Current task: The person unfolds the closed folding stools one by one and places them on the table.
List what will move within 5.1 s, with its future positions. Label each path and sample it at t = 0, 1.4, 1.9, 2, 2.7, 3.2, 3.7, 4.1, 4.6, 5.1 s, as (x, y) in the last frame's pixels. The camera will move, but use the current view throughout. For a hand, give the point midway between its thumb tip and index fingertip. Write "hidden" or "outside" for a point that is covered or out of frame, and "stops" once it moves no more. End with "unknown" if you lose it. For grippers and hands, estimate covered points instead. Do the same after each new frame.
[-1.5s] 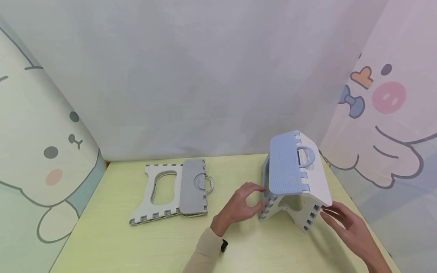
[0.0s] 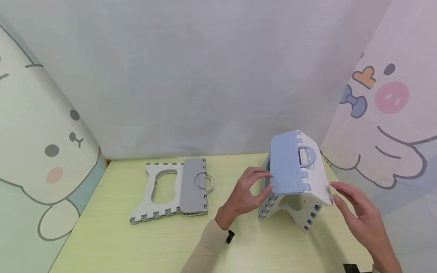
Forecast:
left hand: (274, 184) (285, 193) (284, 193) (284, 193) (284, 192) (284, 191) stops
right hand: (339, 195) (321, 198) (323, 200) (325, 201) (324, 199) stops

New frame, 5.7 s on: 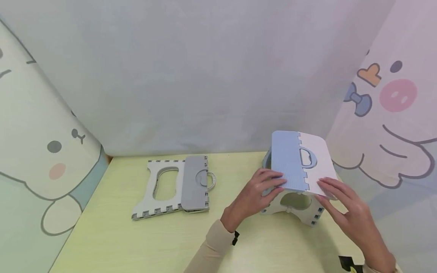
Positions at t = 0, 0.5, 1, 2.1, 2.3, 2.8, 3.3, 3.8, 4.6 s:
left hand: (286, 189) (281, 188) (276, 189) (261, 194) unknown
right hand: (324, 196) (320, 196) (314, 196) (296, 202) (292, 203) (281, 207) (270, 209) (264, 207) (257, 206)

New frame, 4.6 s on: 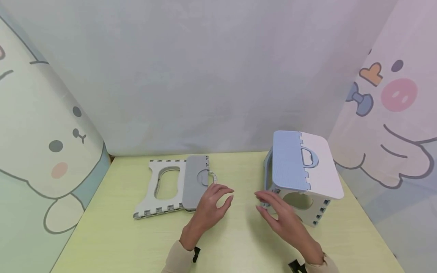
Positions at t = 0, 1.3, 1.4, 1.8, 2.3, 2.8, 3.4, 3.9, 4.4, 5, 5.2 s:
left hand: (233, 198) (219, 199) (218, 199) (215, 199) (208, 200) (201, 200) (194, 200) (188, 200) (183, 200) (175, 201) (173, 202)
right hand: (258, 205) (248, 199) (247, 199) (244, 197) (241, 195) (237, 193) (233, 190) (228, 189) (225, 187) (221, 184) (219, 185)

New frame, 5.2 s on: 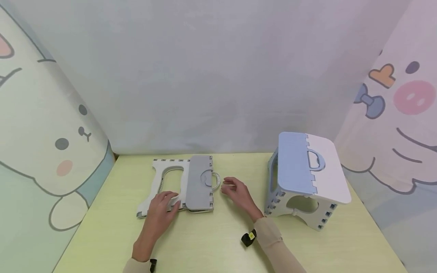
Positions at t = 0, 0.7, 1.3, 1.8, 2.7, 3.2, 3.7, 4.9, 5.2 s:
right hand: (223, 186) (218, 183) (216, 183) (216, 183) (217, 183) (219, 180) (220, 175) (220, 167) (220, 165)

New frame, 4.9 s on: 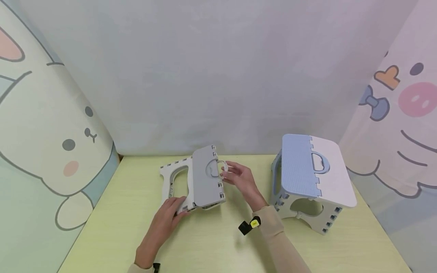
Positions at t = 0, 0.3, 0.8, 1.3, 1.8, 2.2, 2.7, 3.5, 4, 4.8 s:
left hand: (185, 209) (186, 209) (187, 208) (188, 208) (190, 208) (190, 208) (192, 208) (193, 207) (194, 207) (197, 207)
right hand: (223, 169) (223, 167) (223, 164) (223, 162) (222, 158) (220, 155) (218, 153) (214, 149) (211, 148) (206, 145)

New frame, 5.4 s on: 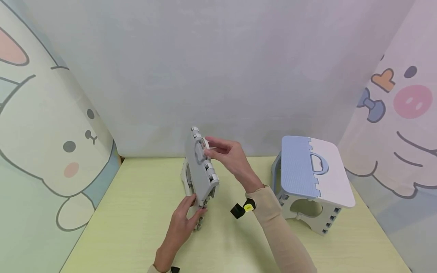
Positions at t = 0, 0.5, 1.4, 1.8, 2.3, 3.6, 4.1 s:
right hand: (205, 146) (201, 145) (192, 148) (195, 150) (200, 157) (211, 180) (211, 189)

